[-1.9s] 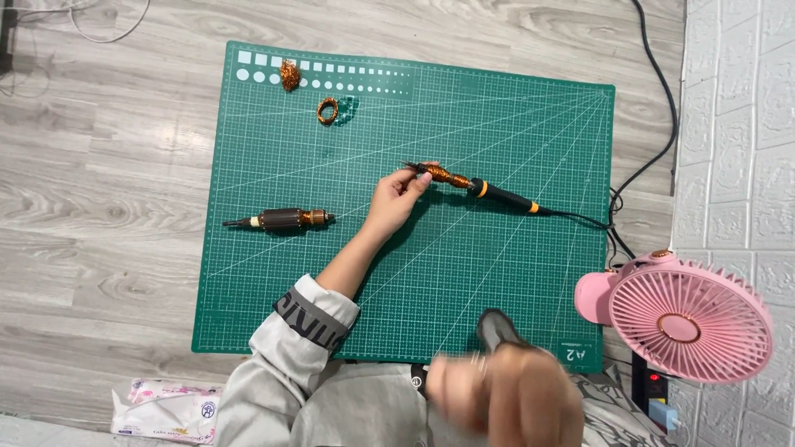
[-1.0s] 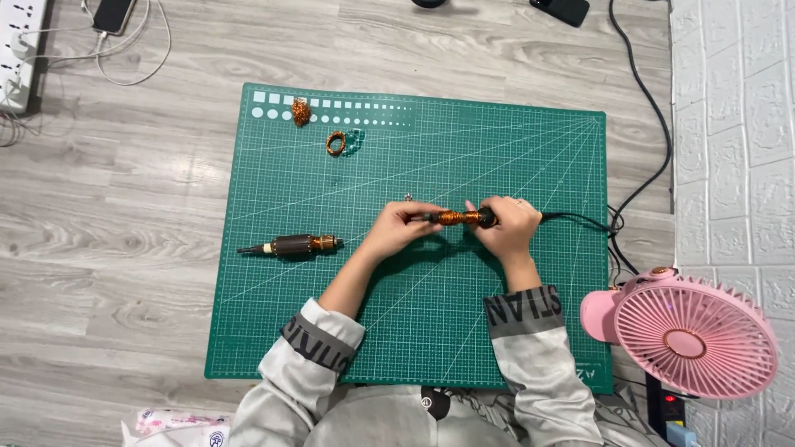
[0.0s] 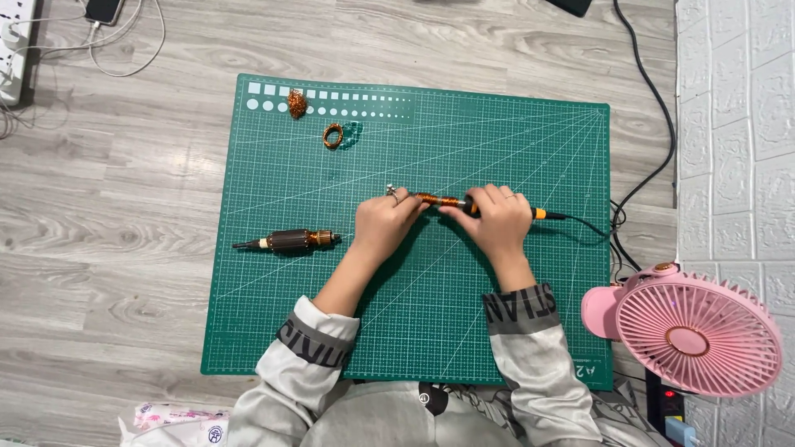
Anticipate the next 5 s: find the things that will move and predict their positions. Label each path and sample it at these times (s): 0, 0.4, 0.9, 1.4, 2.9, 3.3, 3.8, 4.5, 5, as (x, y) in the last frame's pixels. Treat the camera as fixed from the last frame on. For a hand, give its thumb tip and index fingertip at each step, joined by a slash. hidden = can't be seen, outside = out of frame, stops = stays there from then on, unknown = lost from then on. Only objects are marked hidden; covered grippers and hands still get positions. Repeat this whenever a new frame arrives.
soldering iron wrapped in copper wire: (467, 205) (473, 193) (469, 219) (453, 237) (475, 192) (478, 194) (469, 219) (462, 214) (478, 197)
left hand: (422, 201)/(416, 202) (429, 198)/(431, 193) (419, 229)/(415, 223) (407, 244)/(395, 237) (414, 193)/(420, 194) (413, 190)/(418, 189) (419, 211)/(424, 207) (407, 205)/(404, 202) (427, 200)/(431, 194)
right hand: (442, 207)/(470, 196) (450, 194)/(477, 187) (465, 203)/(477, 215) (439, 220)/(464, 230) (461, 195)/(478, 188) (464, 196)/(479, 190) (456, 216)/(473, 212) (444, 210)/(469, 207) (463, 191)/(484, 192)

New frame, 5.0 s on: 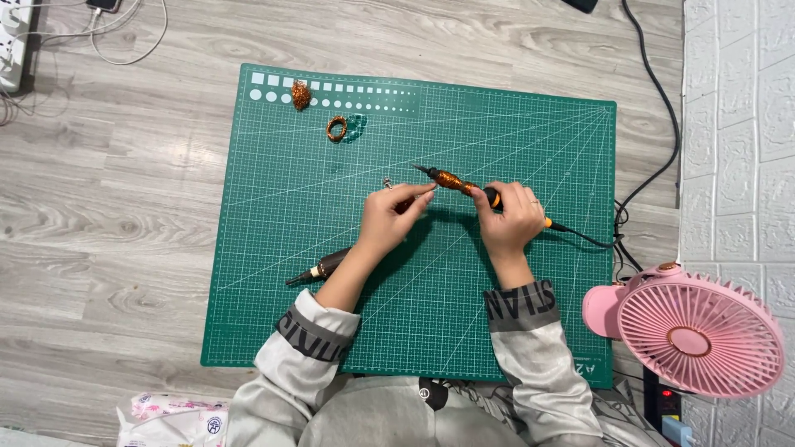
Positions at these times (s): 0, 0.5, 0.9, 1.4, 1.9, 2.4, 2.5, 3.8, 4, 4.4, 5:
soldering iron wrapped in copper wire: (481, 194) (481, 211) (487, 213) (488, 213) (489, 214) (491, 207) (494, 206) (513, 203) (521, 197) (525, 191) (506, 196)
motor armature with copper end: (333, 263) (333, 263) (333, 263) (333, 263) (333, 263) (338, 291) (344, 296) (202, 271) (212, 284) (230, 337) (253, 318)
left hand: (431, 196)/(434, 189) (431, 220)/(434, 212) (417, 190)/(422, 185) (397, 179)/(403, 179) (382, 174)/(382, 174) (379, 302)/(363, 256) (366, 305)/(360, 273) (227, 276)/(203, 261) (222, 291)/(232, 274) (240, 357)/(254, 333) (280, 313)/(297, 300)
right hand: (467, 187)/(487, 189) (485, 190)/(489, 212) (495, 189)/(492, 214) (496, 189)/(492, 214) (498, 191)/(491, 213) (502, 190)/(493, 209) (504, 188)/(495, 207) (530, 188)/(514, 198) (538, 184)/(521, 195) (543, 174)/(527, 196) (517, 186)/(498, 219)

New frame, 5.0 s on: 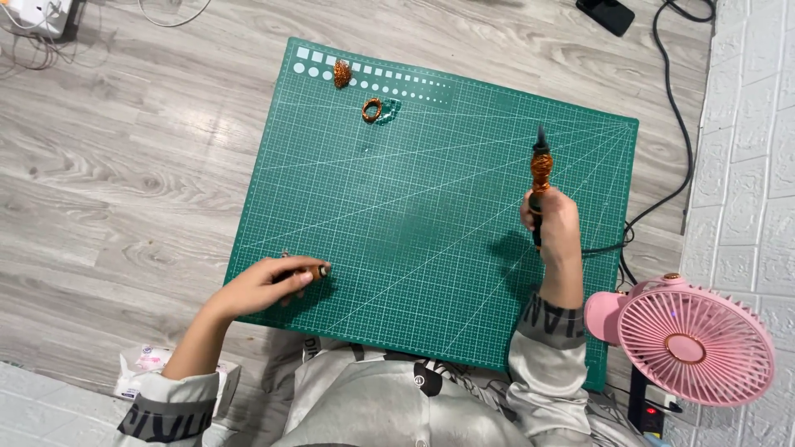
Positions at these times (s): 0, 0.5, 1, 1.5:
soldering iron wrapped in copper wire: (539, 190) (559, 184) (558, 194) (528, 186)
motor armature with copper end: (284, 274) (312, 219) (320, 230) (320, 230)
left hand: (309, 274)/(324, 265) (345, 226)/(353, 209) (520, 182)/(521, 132) (494, 175)/(499, 165)
right hand: (551, 182)/(527, 213) (571, 179)/(538, 206) (542, 187)/(543, 204) (516, 183)/(521, 180)

